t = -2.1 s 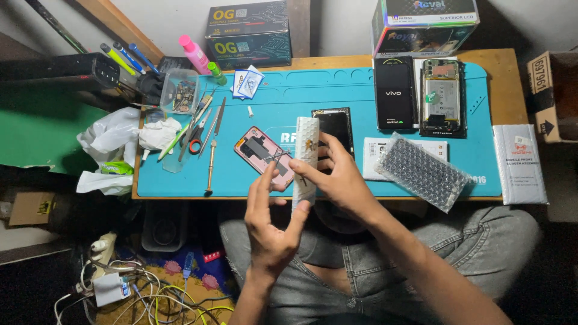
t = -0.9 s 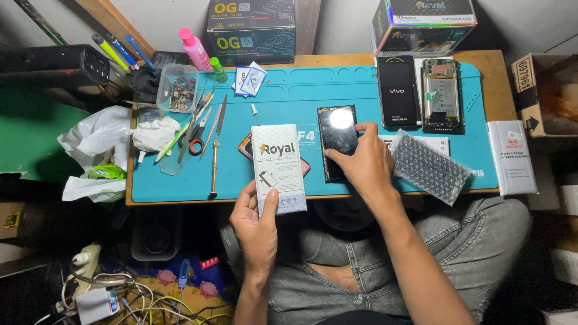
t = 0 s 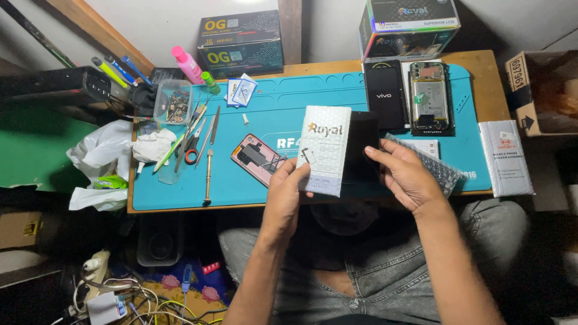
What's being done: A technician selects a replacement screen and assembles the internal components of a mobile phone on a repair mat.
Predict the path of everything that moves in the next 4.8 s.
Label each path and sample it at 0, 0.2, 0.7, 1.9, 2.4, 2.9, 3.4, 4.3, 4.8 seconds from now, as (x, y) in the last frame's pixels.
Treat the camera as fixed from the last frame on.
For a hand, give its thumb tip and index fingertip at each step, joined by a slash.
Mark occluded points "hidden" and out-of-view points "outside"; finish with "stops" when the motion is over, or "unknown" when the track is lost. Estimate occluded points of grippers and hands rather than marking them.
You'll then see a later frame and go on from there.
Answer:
white Royal padded screen packet: (323, 150) (336, 151) (336, 150) (310, 141) (328, 151) (326, 158) (337, 154) stops
black-screen phone with exposed back: (363, 153) (377, 155) (450, 164) (367, 150) (440, 168) (375, 153) (348, 145) (338, 154) (347, 145)
flat black OG Plus package: (321, 117) (321, 117) (321, 117) (346, 133) (414, 152) (428, 147) (428, 147) (428, 147) (435, 153)
left hand: (305, 164)/(310, 162) (318, 164)/(324, 162) (324, 167)/(330, 164) (301, 160)/(306, 157) (318, 170)/(325, 163) (316, 178)/(306, 162) (326, 202)/(310, 149) (329, 182)/(338, 147) (432, 175)/(424, 156)
right hand: (367, 151)/(362, 140) (385, 156)/(379, 141) (465, 174)/(454, 158) (379, 153)/(371, 143) (459, 180)/(463, 162) (380, 158)/(382, 144) (353, 151)/(355, 141) (355, 157)/(358, 142) (436, 158)/(457, 146)

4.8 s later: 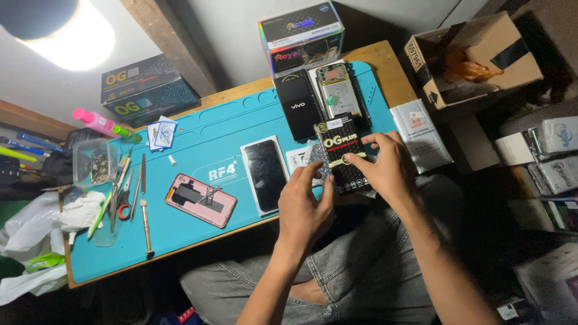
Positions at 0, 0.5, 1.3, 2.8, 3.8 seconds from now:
flat black OG Plus package: (344, 154) (471, 180) outside hidden hidden
clear bubble wrap sleeve: (318, 159) (318, 159) (318, 159) (357, 173) (288, 167)
flat white printed screen box: (302, 162) (302, 162) (302, 162) (302, 162) (285, 166)
left hand: (333, 179)/(324, 163) (453, 192)/(441, 191) (442, 161)/(425, 166) (301, 208)/(302, 200) (268, 189)/(271, 181)
right hand: (348, 158)/(365, 142) (423, 222)/(499, 161) outside (341, 187)/(343, 147) (315, 184)/(298, 152)

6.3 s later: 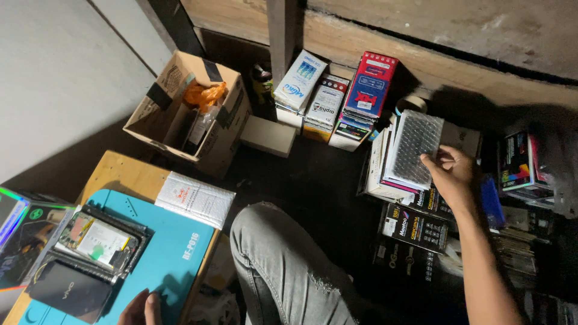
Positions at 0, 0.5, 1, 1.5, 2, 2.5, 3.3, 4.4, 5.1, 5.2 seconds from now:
flat white printed screen box: (400, 160) (390, 221) hidden hidden hidden hidden hidden hidden hidden hidden
left hand: (151, 296)/(146, 296) outside outside outside outside outside outside outside outside outside
right hand: (425, 161)/(432, 149) (310, 176)/(312, 157) outside outside outside outside outside outside outside outside

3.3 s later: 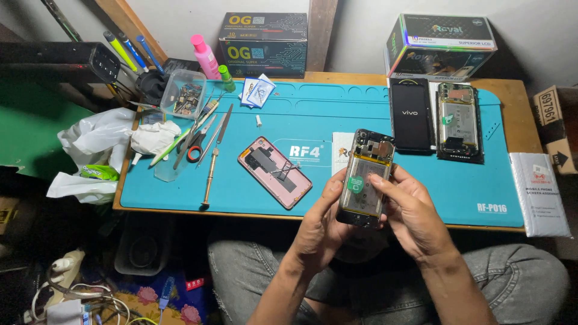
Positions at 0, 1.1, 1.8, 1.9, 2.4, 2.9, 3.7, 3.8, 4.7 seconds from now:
black-screen phone with exposed back: (366, 178) (360, 173) (358, 174) (359, 174) (360, 174) (360, 174) (362, 164) stops
left hand: (339, 184)/(360, 165) (378, 204)/(347, 149) (378, 205)/(347, 148) (378, 205)/(347, 149) (384, 206)/(347, 147) (384, 205)/(347, 145) (384, 183)/(347, 137) stops
right hand: (376, 181)/(365, 164) (380, 184)/(381, 160) (376, 183)/(379, 158) (376, 184)/(379, 159) (380, 185)/(383, 159) (379, 186)/(382, 159) (378, 171)/(380, 146) stops

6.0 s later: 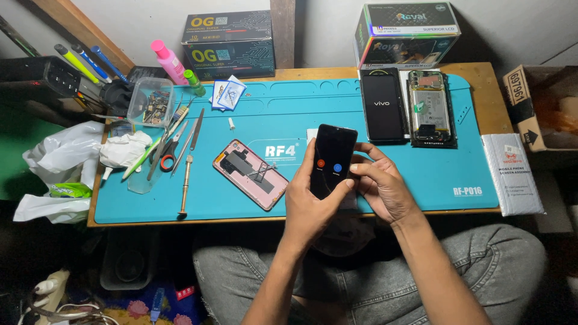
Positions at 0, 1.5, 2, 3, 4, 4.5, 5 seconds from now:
black-screen phone with exposed back: (331, 163) (334, 165) (345, 220) (283, 187) (359, 147) (328, 161) (325, 159)
small metal bracket: (261, 172) (261, 172) (261, 172) (261, 172) (261, 172) (246, 164) (249, 159)
left hand: (354, 184)/(316, 137) (326, 175)/(320, 153) (336, 232)/(299, 196) (265, 134)/(237, 92) (375, 198)/(368, 164) (249, 168)/(242, 165) (247, 167)/(244, 160)
right hand: (353, 168)/(351, 145) (352, 177)/(349, 150) (366, 198)/(336, 193) (324, 160)/(280, 158) (368, 141)/(332, 135) (333, 158)/(322, 140) (330, 157)/(320, 137)

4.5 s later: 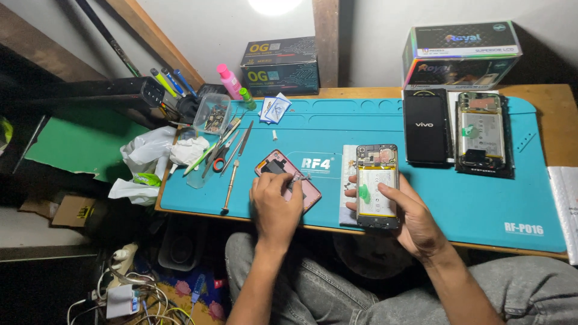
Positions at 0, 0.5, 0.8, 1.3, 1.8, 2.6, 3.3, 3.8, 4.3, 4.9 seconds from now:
black-screen phone with exposed back: (377, 186) (375, 184) (378, 181) (399, 193) (409, 191) (403, 196) (402, 197) (402, 200) (390, 205) (366, 191)
small metal bracket: (297, 179) (300, 175) (300, 179) (368, 184) (394, 193) (404, 184) (400, 184) (397, 186) (384, 183) (366, 170)
left hand: (299, 183)/(293, 179) (297, 182)/(295, 175) (298, 181)/(296, 179) (360, 199)/(365, 190) (387, 204)/(390, 188) (393, 188)/(394, 184) (392, 188)/(395, 184) (391, 188)/(388, 181) (373, 183)/(369, 181) (230, 184)/(227, 169)
right hand: (383, 184)/(374, 164) (380, 183)/(373, 161) (381, 184)/(378, 153) (402, 197)/(410, 160) (410, 194)/(402, 192) (408, 191)/(414, 158) (413, 188)/(410, 166) (413, 183)/(409, 167) (394, 197)/(394, 170) (384, 200)/(375, 160)

